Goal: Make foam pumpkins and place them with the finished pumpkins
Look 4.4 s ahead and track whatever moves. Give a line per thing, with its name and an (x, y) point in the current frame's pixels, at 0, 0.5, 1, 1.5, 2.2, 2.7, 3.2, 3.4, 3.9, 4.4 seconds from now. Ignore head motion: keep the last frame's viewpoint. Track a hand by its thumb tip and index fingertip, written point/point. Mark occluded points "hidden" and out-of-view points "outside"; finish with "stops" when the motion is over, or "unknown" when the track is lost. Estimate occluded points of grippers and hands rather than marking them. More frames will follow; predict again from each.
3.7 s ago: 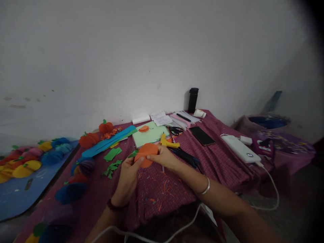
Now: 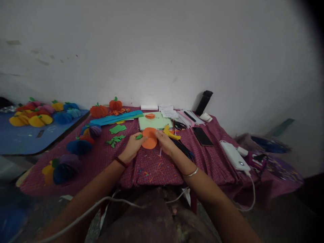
orange foam pumpkin with green stem: (149, 138) (155, 134) (151, 136) (152, 135) (151, 136) (153, 135) (150, 136) stops
left hand: (150, 137)/(148, 137) (147, 134)/(148, 135) (147, 139)/(147, 141) (145, 133)/(148, 131) (154, 142)/(151, 130) (149, 135)/(151, 133) (148, 139)/(147, 129) (146, 139)/(147, 129) (146, 136)/(148, 132) (146, 138)/(147, 133)

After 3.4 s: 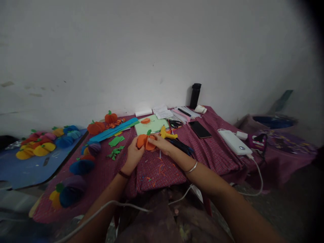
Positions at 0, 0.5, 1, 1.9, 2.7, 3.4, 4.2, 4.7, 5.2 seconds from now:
left hand: (144, 145)/(143, 136) (143, 142)/(144, 138) (142, 144)/(143, 139) (145, 143)/(145, 141) (141, 142)/(142, 147) (136, 139)/(141, 138) (148, 149)/(146, 138) (148, 148)/(146, 136) (143, 142)/(146, 138)
right hand: (146, 138)/(147, 136) (148, 138)/(147, 138) (148, 144)/(148, 139) (147, 144)/(149, 142) (150, 138)/(154, 142) (147, 144)/(151, 143) unknown

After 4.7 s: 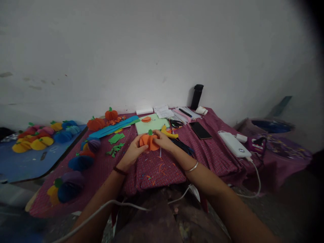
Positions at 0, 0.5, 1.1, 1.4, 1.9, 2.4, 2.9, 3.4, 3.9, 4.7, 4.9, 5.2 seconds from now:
left hand: (149, 146)/(147, 135) (144, 140)/(147, 137) (147, 143)/(146, 138) (149, 144)/(148, 142) (144, 142)/(143, 139) (137, 143)/(140, 141) (137, 144)/(141, 142) (138, 145)/(143, 142) (143, 145)/(146, 138) (154, 150)/(144, 151) (153, 150)/(145, 152) (151, 147)/(145, 150)

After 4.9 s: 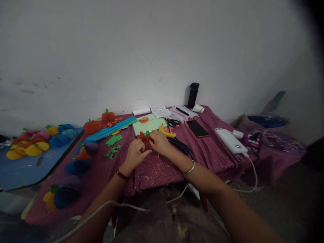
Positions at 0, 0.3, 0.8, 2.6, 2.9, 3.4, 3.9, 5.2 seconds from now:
left hand: (151, 150)/(142, 152) (149, 147)/(142, 151) (141, 143)/(142, 143) (141, 140)/(143, 136) (141, 140)/(142, 136) (143, 142)/(144, 138) (144, 142)/(145, 140) (136, 138)/(139, 137)
right hand: (150, 138)/(149, 141) (150, 138)/(151, 140) (150, 137)/(154, 139) (151, 131)/(147, 136) (147, 139)/(145, 136) (145, 143)/(144, 138) (145, 143)/(144, 140) (147, 138)/(148, 139)

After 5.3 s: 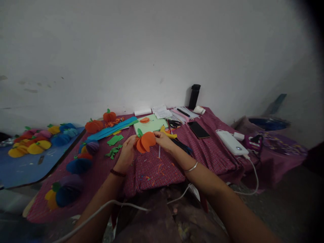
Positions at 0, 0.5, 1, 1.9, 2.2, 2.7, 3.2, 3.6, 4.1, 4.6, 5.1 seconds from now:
orange foam pumpkin with green stem: (145, 142) (143, 142) (143, 141) (140, 137) (140, 136) (140, 136) (140, 136) (139, 136) (142, 137) stops
left hand: (137, 138)/(139, 137) (141, 140)/(139, 142) (145, 143)/(144, 142) unknown
right hand: (149, 138)/(150, 139) (154, 131)/(152, 131) (148, 140)/(148, 143) (151, 137)/(147, 129) (150, 141)/(144, 135) (150, 141)/(144, 135) (150, 141)/(146, 138) (149, 143)/(145, 141) (145, 145)/(141, 141) (151, 139)/(147, 138) (151, 138)/(146, 130)

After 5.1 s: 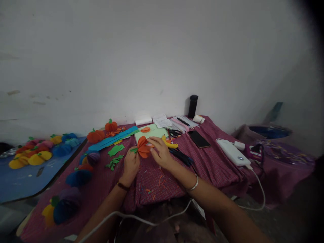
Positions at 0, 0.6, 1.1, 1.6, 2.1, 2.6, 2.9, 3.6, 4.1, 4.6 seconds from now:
right hand: (151, 149)/(146, 140) (146, 155)/(141, 152) (154, 146)/(148, 143) (152, 148)/(147, 139) (148, 153)/(143, 152) (154, 146)/(149, 143) (152, 148)/(148, 138) (148, 152)/(144, 153) (150, 148)/(147, 149) (151, 146)/(148, 148)

